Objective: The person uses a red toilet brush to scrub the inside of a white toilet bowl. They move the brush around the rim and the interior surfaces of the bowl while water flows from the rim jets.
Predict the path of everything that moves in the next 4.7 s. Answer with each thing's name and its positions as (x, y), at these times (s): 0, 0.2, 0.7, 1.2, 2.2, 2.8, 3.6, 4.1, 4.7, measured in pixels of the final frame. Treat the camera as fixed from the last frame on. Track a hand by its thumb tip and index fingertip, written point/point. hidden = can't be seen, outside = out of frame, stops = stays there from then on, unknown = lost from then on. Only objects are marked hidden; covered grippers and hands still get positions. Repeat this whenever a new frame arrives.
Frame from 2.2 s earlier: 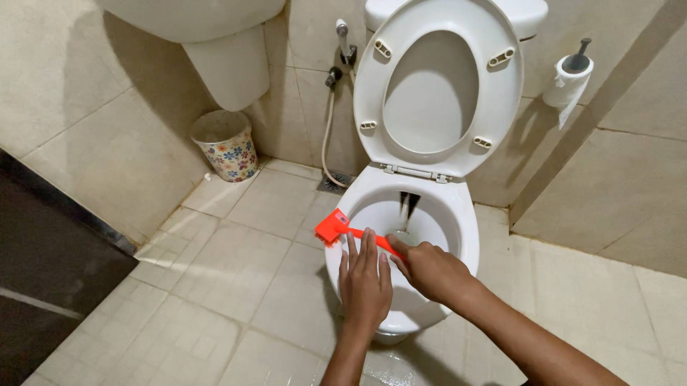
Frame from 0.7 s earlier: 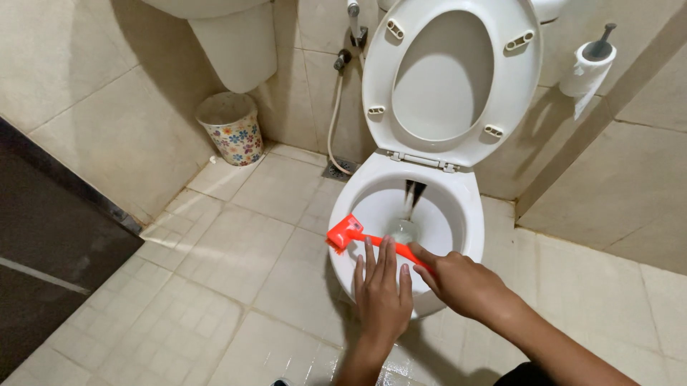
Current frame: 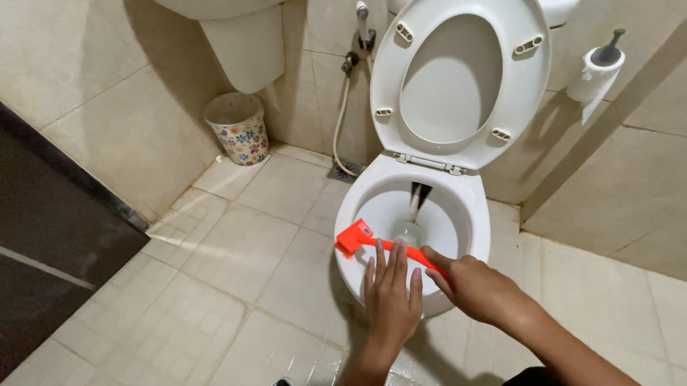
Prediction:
red toilet brush: (382, 243) (385, 249) (379, 243) (375, 237) (412, 262) (403, 265) (412, 271) (404, 268) (396, 249)
left hand: (417, 272)/(401, 243) (420, 278)/(406, 249) (411, 270)/(395, 242) (409, 265)/(393, 238) (456, 298)/(447, 269) (429, 288)/(427, 271) (439, 294)/(437, 277) (428, 290)/(428, 275) (420, 263)/(421, 263)
right hand: (431, 273)/(426, 250) (434, 277)/(428, 256) (421, 272)/(416, 250) (418, 269)/(413, 245) (459, 298)/(450, 264) (436, 292)/(432, 281) (446, 296)/(441, 280) (431, 297)/(431, 287) (420, 277)/(420, 276)

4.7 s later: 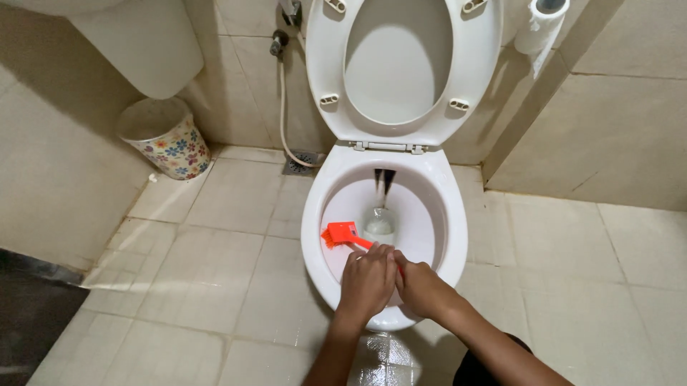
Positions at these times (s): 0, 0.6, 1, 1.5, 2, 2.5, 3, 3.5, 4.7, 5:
red toilet brush: (364, 243) (361, 240) (360, 240) (355, 236) (349, 230) (356, 221) (398, 218) (427, 220) (435, 227) (436, 240)
left hand: (392, 255)/(392, 254) (383, 253)/(385, 256) (378, 260)/(384, 252) (370, 258)/(378, 255) (360, 248)/(367, 250) (377, 238)/(383, 235) (407, 254)/(410, 227) (436, 266)/(438, 235) (442, 268)/(448, 236) (446, 280)/(455, 245)
right hand: (393, 267)/(394, 264) (387, 264)/(389, 260) (386, 269)/(389, 258) (374, 265)/(379, 259) (365, 259)/(373, 256) (380, 246)/(388, 241) (424, 244)/(438, 253) (449, 248)/(464, 253) (462, 252)/(471, 257) (467, 257)/(481, 267)

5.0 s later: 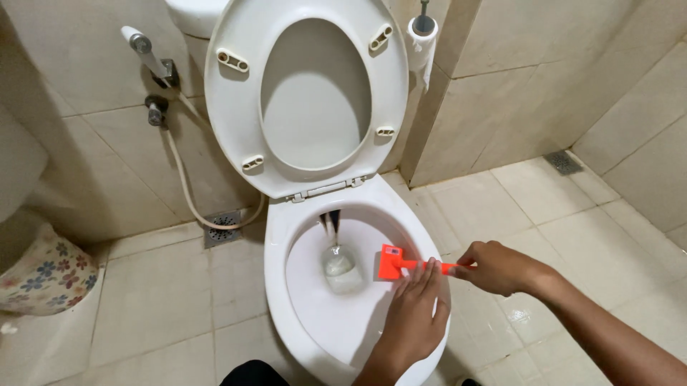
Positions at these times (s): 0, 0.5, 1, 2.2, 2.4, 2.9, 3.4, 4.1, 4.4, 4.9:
red toilet brush: (413, 265) (406, 266) (417, 272) (358, 280) (348, 277) (344, 272) (356, 283) (353, 283) (346, 279) (377, 287)
left hand: (441, 302)/(434, 264) (436, 302)/(429, 270) (452, 307)/(438, 266) (394, 292)/(382, 274) (381, 294)/(371, 275) (370, 293)/(365, 270) (387, 299)/(382, 272) (390, 290)/(380, 272) (384, 292)/(374, 275) (407, 301)/(397, 271)
right hand: (448, 270)/(459, 272) (453, 279)/(457, 280) (470, 286)/(457, 267) (401, 295)/(393, 287) (389, 297)/(389, 295) (382, 292)/(384, 286) (403, 288)/(398, 277) (399, 292)/(393, 289) (390, 294)/(386, 288) (424, 287)/(413, 275)

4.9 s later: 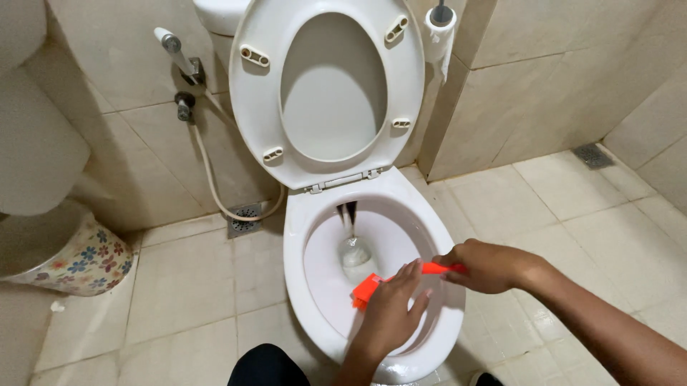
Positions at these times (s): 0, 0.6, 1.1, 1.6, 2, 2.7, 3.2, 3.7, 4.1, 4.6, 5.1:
red toilet brush: (396, 278) (392, 281) (385, 276) (381, 272) (413, 272) (382, 287) (423, 298) (414, 301) (379, 293) (356, 270) (357, 253)
left hand: (427, 293)/(417, 263) (426, 293)/(417, 267) (418, 294)/(406, 265) (408, 286)/(406, 264) (440, 302)/(430, 262) (413, 314)/(401, 277) (457, 330)/(443, 286) (446, 334)/(434, 293) (415, 323)/(402, 285) (391, 296)/(377, 269) (386, 281)/(380, 260)
right hand: (445, 280)/(434, 268) (442, 283)/(434, 270) (430, 281)/(432, 280) (426, 280)/(427, 277) (460, 277)/(460, 271) (434, 299)/(426, 287) (480, 297)/(459, 279) (472, 302)/(441, 286) (440, 303)/(423, 285) (394, 293)/(392, 285) (389, 276)/(386, 273)

